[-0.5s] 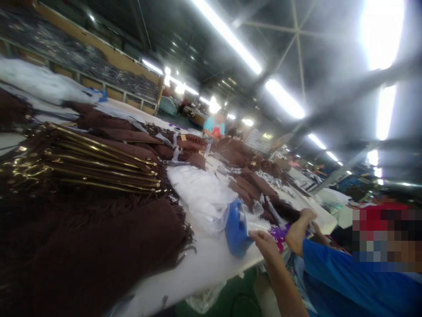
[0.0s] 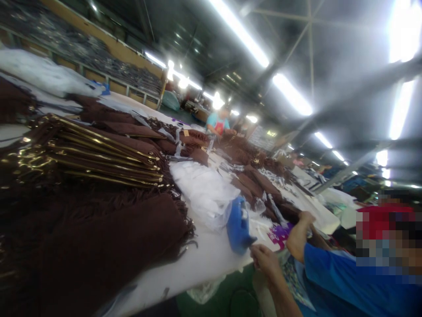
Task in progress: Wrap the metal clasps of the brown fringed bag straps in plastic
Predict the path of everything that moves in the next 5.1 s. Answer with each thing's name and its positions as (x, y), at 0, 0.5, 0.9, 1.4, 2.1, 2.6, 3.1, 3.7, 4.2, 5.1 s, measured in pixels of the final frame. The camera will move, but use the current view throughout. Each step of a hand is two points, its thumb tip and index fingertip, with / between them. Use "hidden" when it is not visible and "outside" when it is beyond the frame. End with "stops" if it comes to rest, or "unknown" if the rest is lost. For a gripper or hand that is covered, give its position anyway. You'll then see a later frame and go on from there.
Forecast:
piece of clear tape: (250, 247) outside outside hidden hidden hidden hidden hidden hidden hidden
right hand: (249, 248)/(252, 259) outside outside outside outside outside outside outside outside outside

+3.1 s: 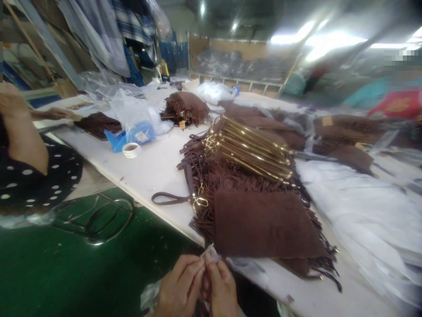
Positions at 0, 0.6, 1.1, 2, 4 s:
clear plastic sleeve: (208, 262) (208, 267) (193, 289) (194, 293) hidden
left hand: (199, 272)/(208, 264) (204, 271)/(206, 269) (202, 260)/(199, 272) (210, 267)/(209, 276) (234, 237)/(234, 241)
right hand: (211, 255)/(204, 270) (210, 259)/(203, 270) (210, 260)/(203, 266) (211, 262)/(202, 262) outside

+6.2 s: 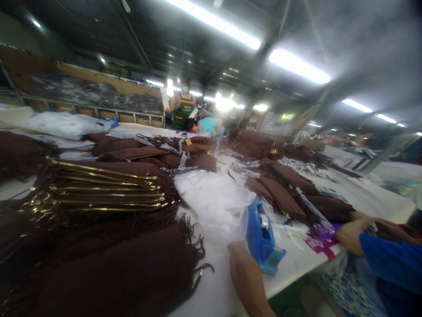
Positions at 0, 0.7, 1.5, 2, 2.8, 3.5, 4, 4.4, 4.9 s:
brown fringed bag with strap: (119, 277) (119, 277) (119, 277) (119, 277) (119, 277) (105, 314) outside outside outside
clear plastic sleeve: hidden (231, 246) (237, 266) (230, 267) outside hidden hidden hidden hidden
right hand: (235, 255)/(228, 256) (248, 259)/(240, 242) (249, 286)/(251, 266) (238, 264)/(234, 272) unknown

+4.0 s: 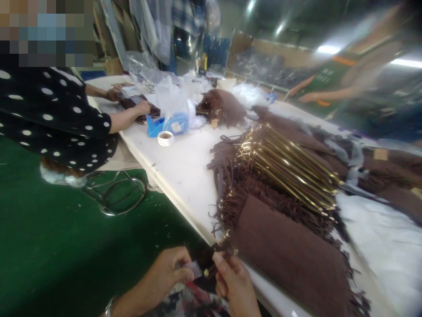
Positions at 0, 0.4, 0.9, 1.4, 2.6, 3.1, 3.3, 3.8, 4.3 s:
clear plastic sleeve: (191, 271) (192, 273) (196, 279) (195, 284) (213, 284) (220, 278) (221, 279) (223, 283) (236, 278)
left hand: (193, 274)/(190, 274) (196, 272)/(192, 275) (200, 275)/(196, 280) (207, 273)/(201, 278) (220, 258)/(222, 261) (224, 253)/(225, 252) (226, 252)/(227, 252) (235, 258)/(233, 254) (239, 265)/(232, 256)
right hand: (218, 254)/(215, 262) (218, 258)/(216, 258) (217, 256)/(216, 258) (217, 257)/(215, 259) (228, 273)/(221, 285) unknown

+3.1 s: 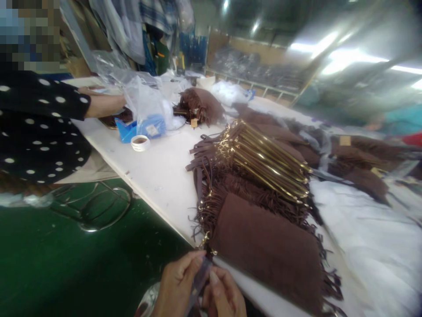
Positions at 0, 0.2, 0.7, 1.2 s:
clear plastic sleeve: (198, 284) (199, 285) (201, 288) (214, 281)
left hand: (201, 257)/(206, 255) (203, 256)/(208, 255) (211, 261)/(213, 256) (215, 268)/(211, 258)

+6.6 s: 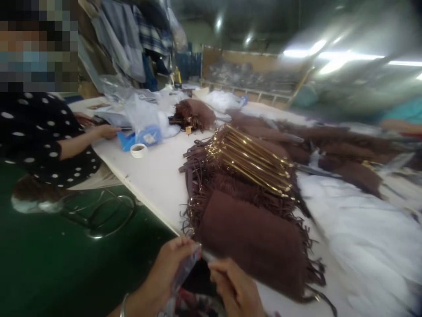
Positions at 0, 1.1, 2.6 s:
clear plastic sleeve: (185, 271) (184, 277) (189, 281)
piece of clear tape: (206, 256) (190, 246) (198, 254)
left hand: (200, 245)/(198, 251) (197, 252)/(195, 255) (196, 251)/(194, 258)
right hand: (213, 270)/(204, 269) (205, 262)/(193, 255) (202, 269)/(200, 258)

